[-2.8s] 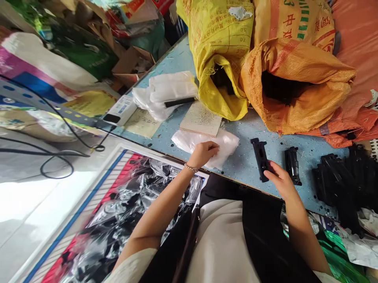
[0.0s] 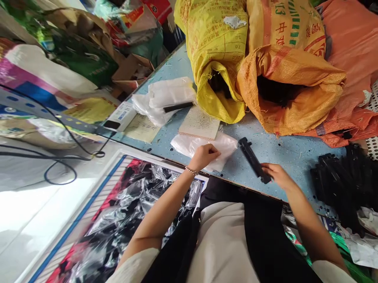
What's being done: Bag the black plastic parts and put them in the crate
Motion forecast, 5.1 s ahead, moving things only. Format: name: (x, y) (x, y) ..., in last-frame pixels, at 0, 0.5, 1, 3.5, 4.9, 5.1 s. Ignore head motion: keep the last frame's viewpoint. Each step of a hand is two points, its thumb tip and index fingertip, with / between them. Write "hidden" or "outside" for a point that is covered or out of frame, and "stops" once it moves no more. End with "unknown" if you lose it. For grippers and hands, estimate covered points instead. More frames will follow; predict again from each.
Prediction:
black plastic part: (254, 160) (233, 168) (214, 160) hidden hidden hidden
orange woven sack with printed text: (288, 71) (288, 71) (288, 71) (285, 53) (321, 59) (321, 59)
left hand: (219, 153)/(216, 154) (214, 152)/(221, 147) (227, 188)/(232, 174) unknown
right hand: (259, 168)/(257, 172) (241, 178)/(240, 180) (226, 178)/(223, 174) (272, 95)/(274, 89) (283, 161)/(277, 155) (282, 163)/(278, 163)

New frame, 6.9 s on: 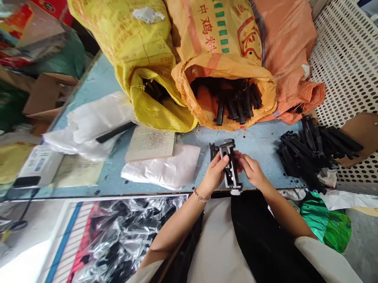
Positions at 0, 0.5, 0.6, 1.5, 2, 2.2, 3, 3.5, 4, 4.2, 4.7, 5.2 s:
black plastic part: (230, 166) (225, 165) (220, 164) (246, 162) stops
black plastic part: hidden hidden hidden (241, 120) (231, 164) (224, 154) (225, 165) stops
black plastic part: hidden hidden hidden hidden hidden hidden (244, 104) (227, 155) (215, 156) (214, 157) (215, 163) (215, 163)
black plastic part: hidden hidden hidden hidden hidden hidden (255, 95) (255, 95) (255, 95) (255, 95) (254, 94) (230, 138)
left hand: (228, 158)/(232, 153) (229, 152)/(230, 156) (226, 149)/(228, 156) (215, 154)/(212, 142) (237, 159)/(235, 161) (229, 152)/(228, 155) (207, 158)/(205, 149) (227, 146)/(234, 146) (218, 146)/(222, 151) (217, 149)/(216, 148) (206, 157)/(206, 152) (219, 151)/(222, 138)
right hand: (242, 158)/(237, 160) (235, 156)/(235, 163) (226, 179)/(230, 176) (250, 128)/(245, 137) (236, 146)/(238, 142) (232, 146)/(232, 150) (240, 104)/(242, 111) (245, 148)/(241, 150) (225, 171)/(227, 166) (218, 176)/(222, 179) (253, 103)/(257, 97) (244, 138)/(240, 148)

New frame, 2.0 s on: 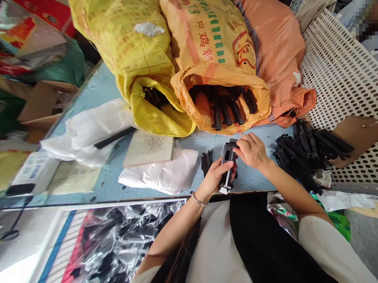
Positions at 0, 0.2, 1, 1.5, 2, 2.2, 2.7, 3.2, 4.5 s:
black plastic part: (228, 166) (222, 156) (223, 166) stops
black plastic part: hidden hidden (240, 108) (225, 157) (213, 158) (212, 159) (214, 165) stops
black plastic part: hidden hidden (250, 100) (250, 100) (250, 100) (250, 100) (250, 99) (227, 140) (199, 170)
left hand: (234, 160)/(232, 163) (226, 154)/(226, 157) (205, 160)/(203, 152) (224, 148)/(232, 149) (215, 148)/(219, 154) (215, 151)/(214, 151) (204, 159)/(205, 154) (217, 153)/(219, 141) (203, 157)/(201, 157)
right hand: (233, 148)/(235, 145) (229, 148)/(229, 152) (237, 108)/(239, 115) (242, 149)/(238, 152) (223, 172)/(225, 168) (216, 177)/(221, 181) (250, 107)/(253, 102) (241, 140)/(237, 150) (236, 172)/(235, 164)

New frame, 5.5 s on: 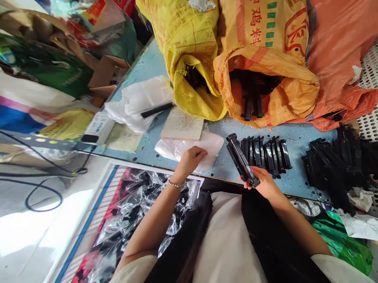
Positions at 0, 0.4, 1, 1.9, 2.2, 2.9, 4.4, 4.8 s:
black plastic part: (259, 153) (259, 153) (259, 153) (259, 153) (259, 153) hidden (252, 157) (238, 156)
black plastic part: (247, 149) (247, 149) (247, 149) (247, 149) (247, 149) (233, 161) hidden hidden
black plastic part: (242, 160) (220, 161) (201, 161) (193, 168) (174, 171) hidden hidden hidden
small clear plastic bag: (206, 153) (203, 155) (200, 155) (206, 161) (191, 164) hidden hidden hidden
left hand: (206, 153)/(205, 156) (197, 152)/(203, 151) (205, 173)/(214, 157) (204, 187)/(210, 178) (197, 203)/(203, 187) (208, 152)/(208, 155) (203, 170)/(204, 168) (204, 151)/(205, 154)
right hand: (248, 169)/(242, 175) (227, 174)/(229, 180) (221, 170)/(221, 175) (216, 173)/(218, 185) (208, 189)/(206, 187) (246, 155)/(242, 156) (255, 144)/(247, 144) (247, 162)/(246, 162)

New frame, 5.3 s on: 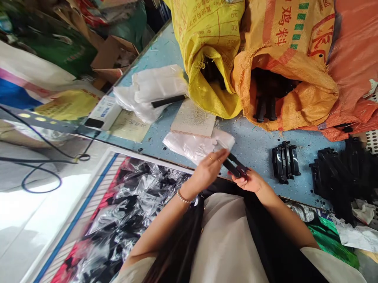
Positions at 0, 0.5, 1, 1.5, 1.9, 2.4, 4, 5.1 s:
black plastic part: (279, 163) (279, 163) (279, 163) (279, 165) (254, 163) (240, 163) hidden hidden
black plastic part: (292, 160) (292, 160) (292, 160) (292, 160) (292, 160) (292, 160) (292, 160) (233, 168)
black plastic part: (234, 164) (229, 167) (213, 169) hidden hidden hidden hidden hidden
small clear plastic bag: (216, 149) (221, 155) (211, 162) hidden hidden hidden hidden hidden
left hand: (219, 162)/(230, 152) (219, 180)/(230, 171) (215, 199)/(225, 185) (209, 180)/(209, 182) (217, 148)/(218, 152) (212, 150)/(218, 147) (205, 184)/(202, 184) (211, 149)/(214, 148)
right hand: (237, 170)/(234, 173) (233, 173)/(230, 177) (233, 186)/(227, 181) (283, 156)/(272, 148) (264, 165)/(262, 164) (242, 174)/(241, 172) (292, 161)/(292, 159) (241, 175)/(241, 178)

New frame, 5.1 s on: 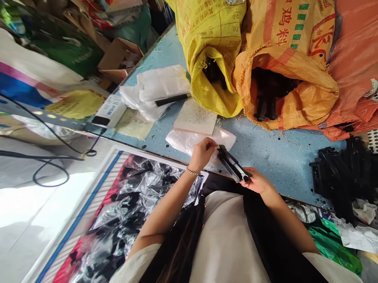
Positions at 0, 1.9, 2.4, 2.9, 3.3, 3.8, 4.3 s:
black plastic part: (271, 108) (275, 108) (261, 147) (260, 154) (259, 153) (254, 142) (253, 160)
left hand: (212, 147)/(215, 146) (216, 188)/(216, 188) (270, 145)/(269, 136) (271, 150)/(264, 149) (270, 142)/(265, 145) (268, 141)/(259, 139) (258, 151)/(254, 145)
right hand: (241, 172)/(241, 175) (273, 110)/(276, 109) (273, 153)/(263, 163) (273, 139)/(265, 150) (257, 171)/(257, 172) (259, 163)/(258, 171) (263, 118)/(266, 119)

